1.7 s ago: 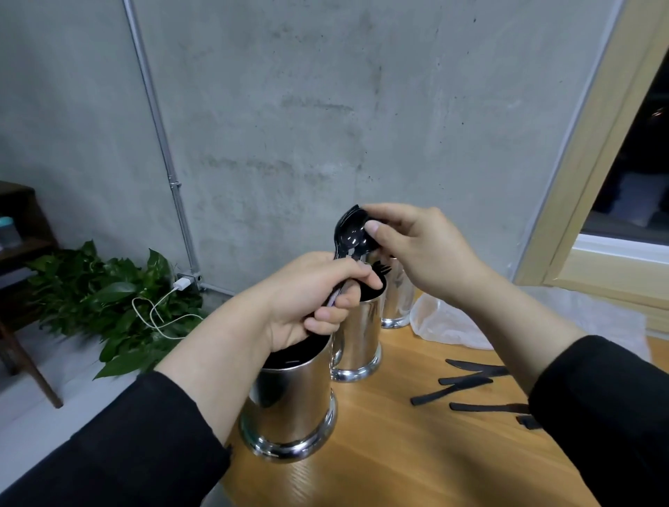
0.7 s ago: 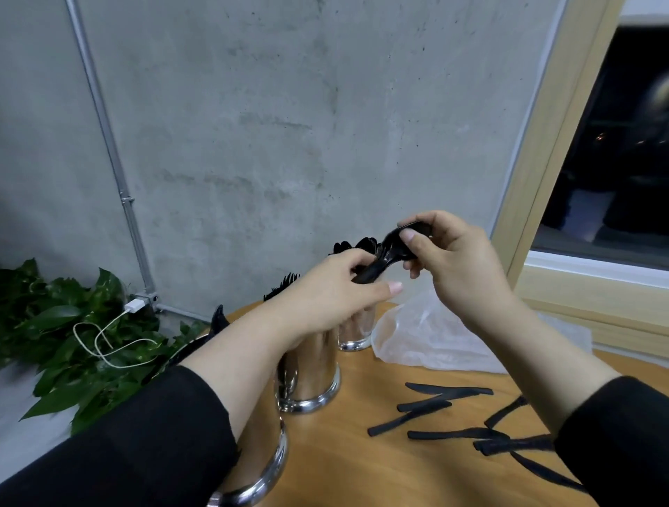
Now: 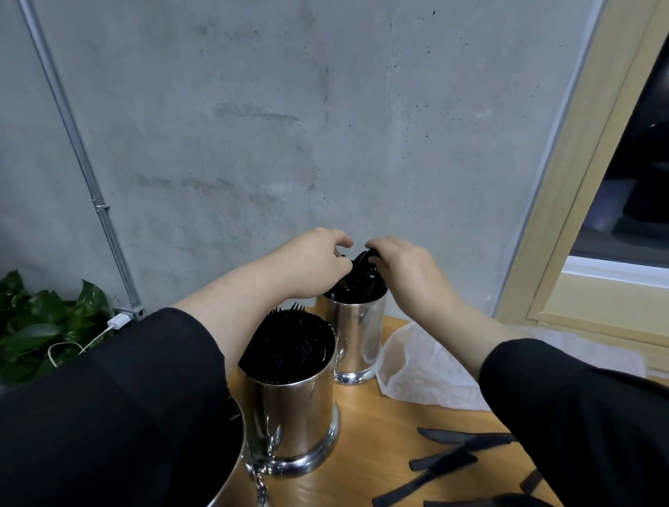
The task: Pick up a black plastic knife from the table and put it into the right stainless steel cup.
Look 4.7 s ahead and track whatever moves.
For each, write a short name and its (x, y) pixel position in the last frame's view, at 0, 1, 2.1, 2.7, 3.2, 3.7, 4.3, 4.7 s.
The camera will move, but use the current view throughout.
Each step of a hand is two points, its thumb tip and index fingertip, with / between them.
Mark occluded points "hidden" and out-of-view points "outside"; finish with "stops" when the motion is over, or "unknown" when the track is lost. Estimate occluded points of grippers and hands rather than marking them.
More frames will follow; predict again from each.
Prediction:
black plastic knife: outside outside (567, 489) (529, 439) (522, 432) (520, 429) (508, 412) (534, 429)
black plastic knife: hidden (659, 485) (659, 485) (659, 485) (659, 491) (568, 483) (538, 439) (577, 461)
left hand: (342, 259)/(352, 242) outside/(465, 455) outside (578, 472)/(614, 487) (580, 471)/(609, 475) (594, 466)/(634, 493) (566, 460)/(584, 472) (628, 484)/(632, 498)
right hand: (377, 260)/(371, 253) outside outside outside outside outside outside outside

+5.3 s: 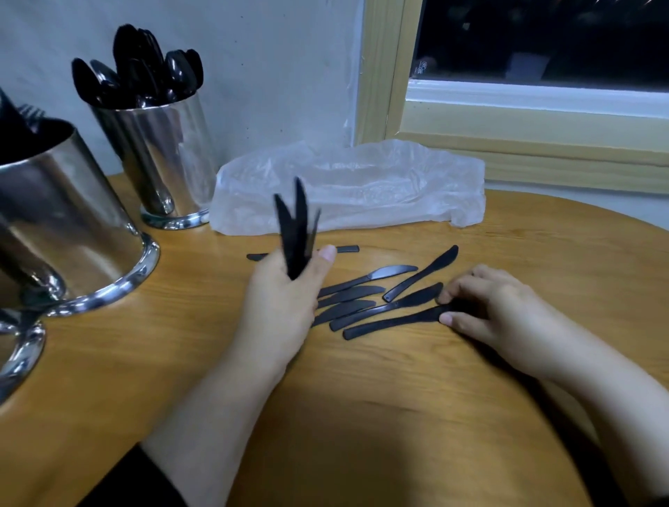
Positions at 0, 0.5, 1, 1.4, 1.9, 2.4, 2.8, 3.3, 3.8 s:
black plastic knife: (399, 321) (426, 300) hidden hidden hidden hidden hidden hidden hidden
black plastic knife: (387, 307) (385, 306) (383, 305) (398, 298) hidden hidden hidden hidden hidden
black plastic knife: (314, 252) (314, 252) (314, 252) (314, 252) (294, 250) (288, 261) (249, 259) hidden hidden
black plastic knife: (421, 275) (421, 275) (421, 275) (421, 275) (421, 275) (421, 275) (421, 275) (424, 288) (447, 269)
left hand: (328, 245)/(321, 270) (387, 288)/(381, 296) (298, 237)/(286, 272) (355, 303)/(361, 304) (221, 221)/(215, 260) (222, 218)/(240, 250) (258, 229)/(270, 253) (271, 232)/(284, 242) (287, 248)/(299, 253)
right hand: (438, 320)/(439, 307) (430, 301)/(440, 295) (420, 311)/(430, 306) (403, 303)/(415, 299) (323, 251)/(319, 246) (322, 261)/(329, 265) (271, 284)/(275, 273) (411, 267)/(427, 269) (452, 268)/(449, 255)

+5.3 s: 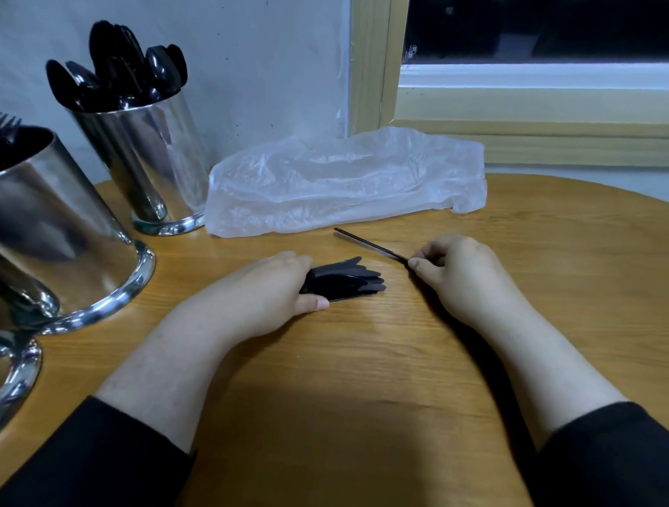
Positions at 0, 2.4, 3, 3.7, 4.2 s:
left hand: (329, 298)/(307, 289) outside outside outside (306, 165)/(288, 122)

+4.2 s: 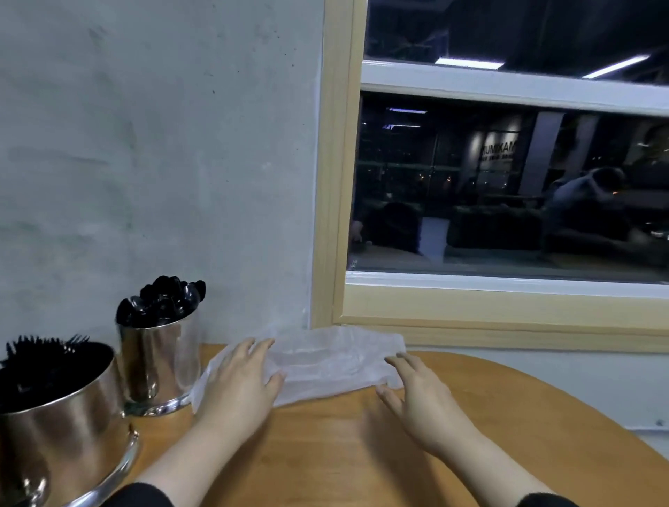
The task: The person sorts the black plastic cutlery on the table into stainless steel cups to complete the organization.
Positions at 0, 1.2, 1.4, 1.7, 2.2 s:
translucent white plastic bag: (305, 365) (378, 428) (474, 477) outside outside
left hand: (280, 368)/(270, 336) (381, 414)/(372, 380) (460, 452)/(476, 436) outside outside
right hand: (377, 382)/(385, 354) (394, 410)/(405, 383) (457, 488)/(479, 413) outside outside

